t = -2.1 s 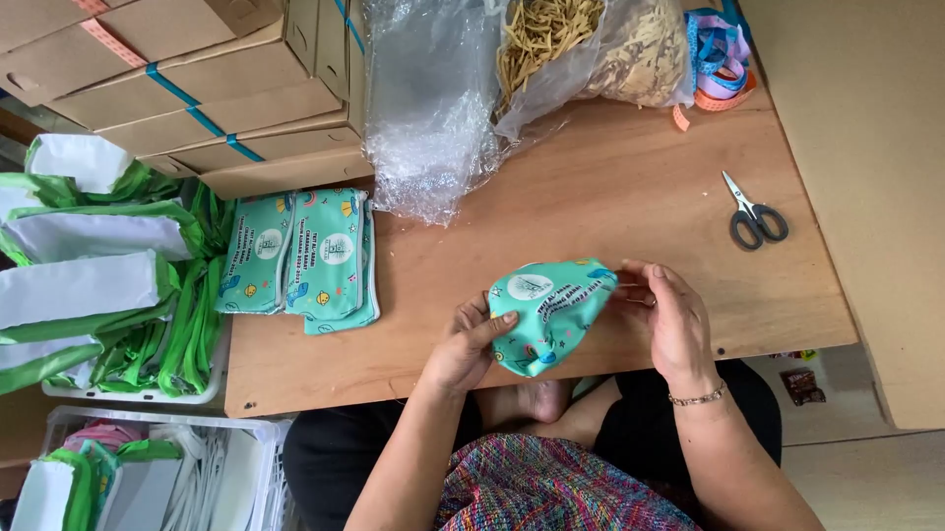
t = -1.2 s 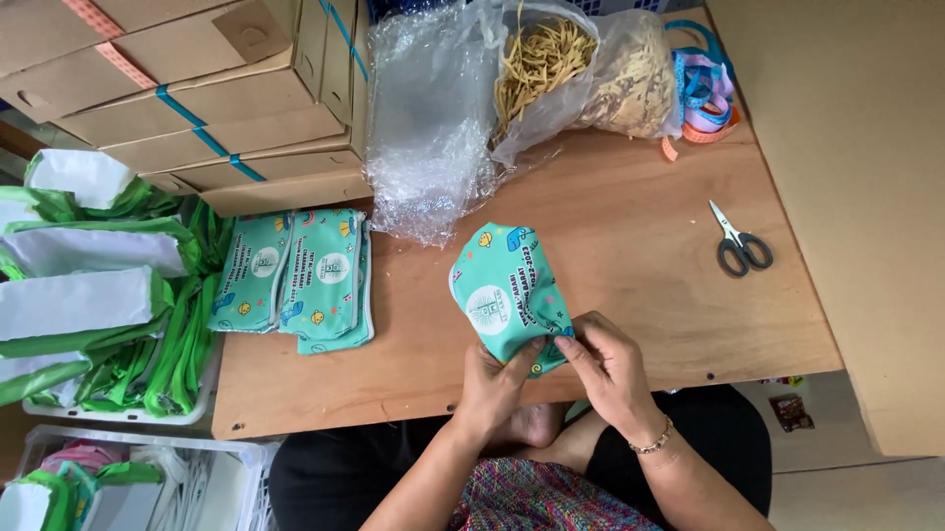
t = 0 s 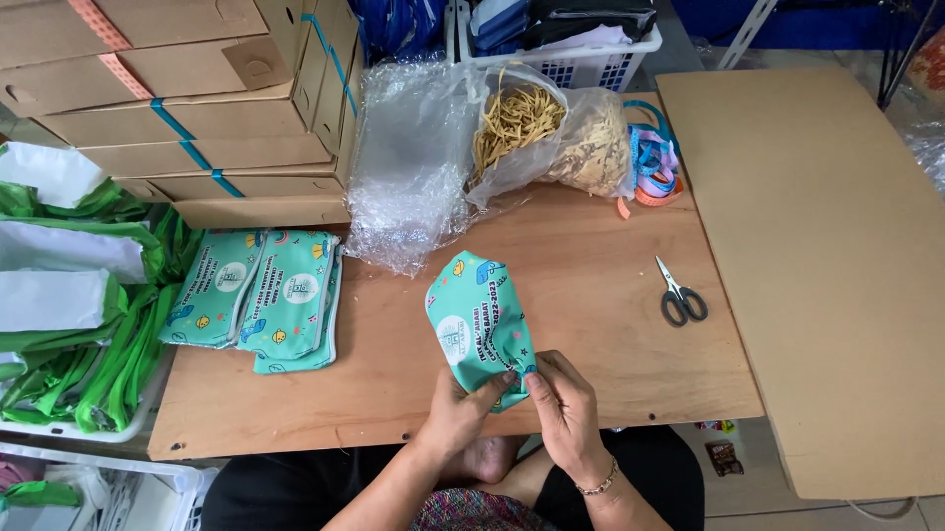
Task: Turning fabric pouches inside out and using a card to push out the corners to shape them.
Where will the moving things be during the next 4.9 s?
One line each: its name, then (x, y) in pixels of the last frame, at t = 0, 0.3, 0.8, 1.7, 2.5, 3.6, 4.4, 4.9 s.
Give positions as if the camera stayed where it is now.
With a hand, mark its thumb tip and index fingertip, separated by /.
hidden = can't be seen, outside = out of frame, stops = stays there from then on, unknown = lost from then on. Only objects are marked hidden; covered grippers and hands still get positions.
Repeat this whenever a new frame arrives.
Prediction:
teal printed fabric pouch: (481, 324) (489, 327) (488, 333) (483, 341) (491, 355) (518, 358) (549, 331) (529, 442)
left hand: (511, 373)/(510, 367) (524, 378)/(521, 361) (514, 378)/(517, 368) (514, 370)/(506, 356) (516, 381)/(516, 360) (524, 413)/(535, 371) (502, 429)/(512, 420) (502, 399)/(506, 377)
right hand: (530, 376)/(512, 372) (543, 371)/(517, 367) (542, 388)/(512, 369) (538, 373)/(539, 390) (549, 375)/(523, 367) (573, 358)/(565, 379) (597, 374)/(586, 359) (590, 420)/(571, 407)

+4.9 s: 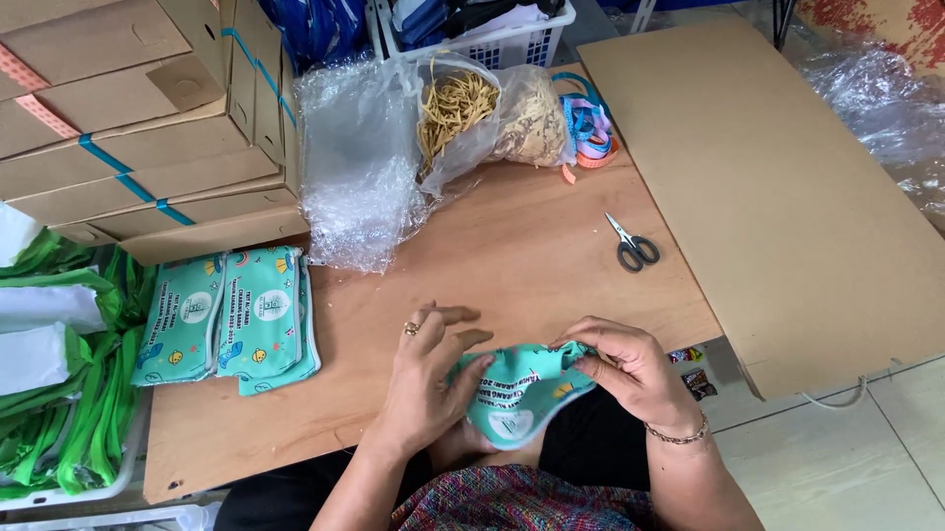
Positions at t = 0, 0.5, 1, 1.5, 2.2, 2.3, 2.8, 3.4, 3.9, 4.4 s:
teal printed fabric pouch: (520, 389) (502, 354) (513, 370) (515, 373) (519, 385) (512, 375) (518, 414) (524, 391) (528, 401) (517, 393)
left hand: (488, 356)/(488, 336) (493, 354)/(479, 341) (533, 401)/(488, 361) (491, 367)/(487, 382) (497, 365)/(485, 378) (503, 379)/(489, 333) (511, 363)/(505, 383) (513, 365)/(514, 377) (520, 364)/(511, 387) (507, 355)/(508, 368)
right hand: (570, 359)/(552, 352) (579, 360)/(577, 328) (571, 365)/(568, 359) (557, 371)/(557, 367) (568, 332)/(556, 341) (564, 336)/(555, 345) (534, 365)/(543, 368) (550, 350)/(548, 333) (550, 362)/(549, 360) (537, 361)/(530, 355)

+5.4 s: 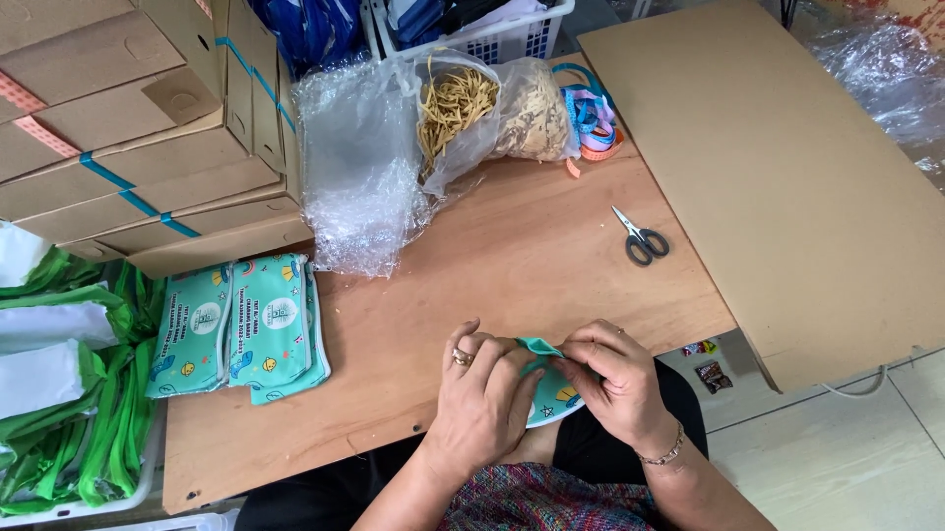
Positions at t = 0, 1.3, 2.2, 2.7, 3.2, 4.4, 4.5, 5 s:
teal printed fabric pouch: (543, 386) (537, 388) (508, 368) (517, 324) (498, 342) (491, 347) (488, 345) (456, 342)
left hand: (538, 366)/(529, 356) (513, 365)/(520, 363) (476, 317)/(478, 326) (484, 325)/(438, 299) (463, 328)/(455, 305) (464, 324)/(417, 296) (467, 327)/(441, 319) (530, 385)/(517, 380)
right hand: (554, 358)/(554, 352) (546, 359)/(548, 358) (578, 314)/(549, 310) (534, 331)/(551, 346) (486, 395)/(477, 363) (542, 336)/(546, 353) (538, 336)/(541, 352) (511, 338)/(517, 362)

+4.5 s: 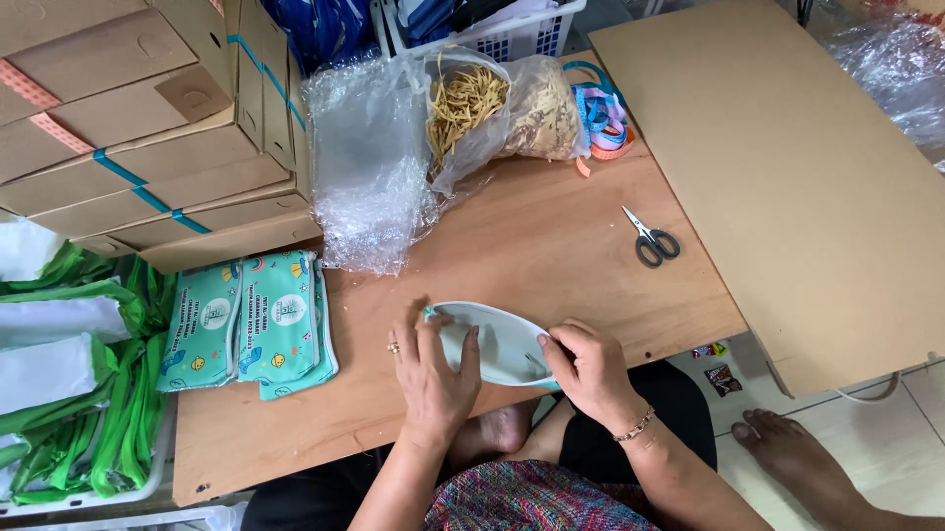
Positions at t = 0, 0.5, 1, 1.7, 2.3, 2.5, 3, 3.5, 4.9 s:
teal printed fabric pouch: (495, 345) (463, 341) (457, 340) (473, 341) (472, 348) (470, 346) (482, 364) stops
left hand: (474, 327)/(448, 318) (537, 386)/(524, 380) (487, 363)/(479, 372) (489, 364)/(493, 345) (502, 376)/(498, 351) (497, 376)/(492, 354) (502, 379)/(506, 378) (502, 388)/(487, 394) (519, 391)/(509, 352)
right hand: (545, 336)/(548, 352) (518, 338)/(523, 362) (521, 353)/(500, 320) (532, 349)/(507, 319) (525, 359)/(508, 334) (518, 367)/(505, 339) (515, 369)/(500, 348) (525, 354)/(519, 363) (519, 343)/(515, 354)

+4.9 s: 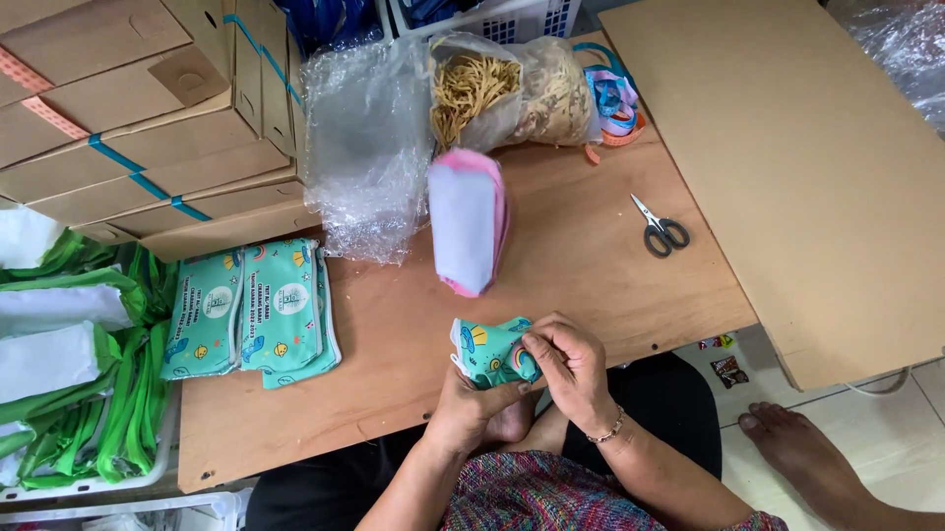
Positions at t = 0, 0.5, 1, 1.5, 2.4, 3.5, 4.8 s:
left hand: (527, 383)/(517, 344) (540, 385)/(531, 353) (535, 385)/(525, 355) (516, 369)/(506, 332) (498, 356)/(499, 337) (513, 379)/(508, 345) (503, 364)/(504, 378)
right hand: (528, 336)/(523, 346) (534, 336)/(530, 348) (531, 341)/(524, 353) (537, 360)/(513, 346) (528, 360)/(523, 345) (544, 361)/(529, 360) (541, 369)/(545, 371)

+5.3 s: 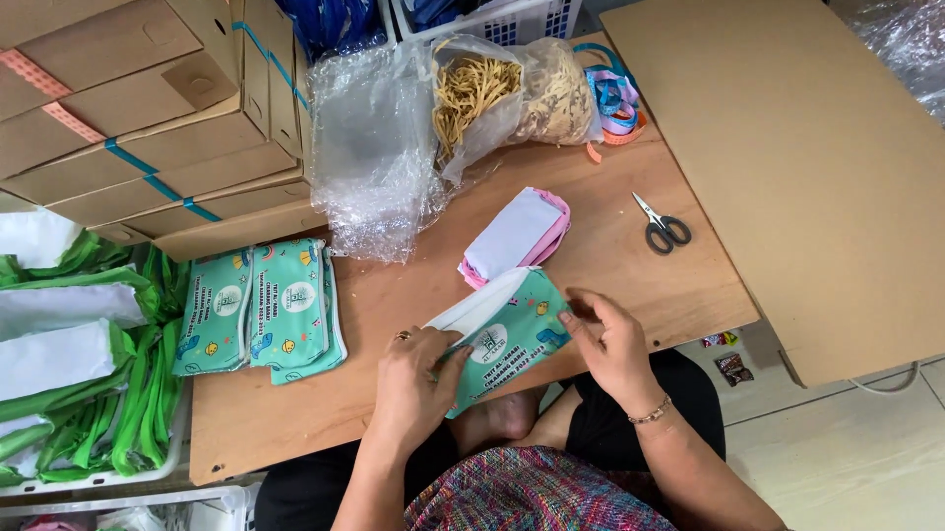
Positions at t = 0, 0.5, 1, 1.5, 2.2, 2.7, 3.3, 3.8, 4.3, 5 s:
teal printed fabric pouch: (499, 335) (464, 314) (468, 321) (486, 338) (479, 357) (483, 371) (503, 373) (504, 372) (510, 370) (487, 361)
left hand: (467, 350)/(461, 343) (417, 319)/(429, 311) (487, 369)/(483, 338) (503, 373)/(477, 348) (519, 379)/(492, 360) (510, 395)/(502, 379) (501, 380)/(503, 358) (499, 382)/(506, 361) (496, 368)/(502, 349) (484, 359)/(489, 337)
right hand: (564, 318)/(563, 293) (515, 401)/(517, 317) (531, 360)/(545, 299) (540, 358)/(535, 351) (513, 380)/(535, 393) (511, 378)/(498, 374) (516, 346)/(507, 353) (519, 341)/(521, 355) (518, 336)/(517, 348) (542, 354)/(510, 318)

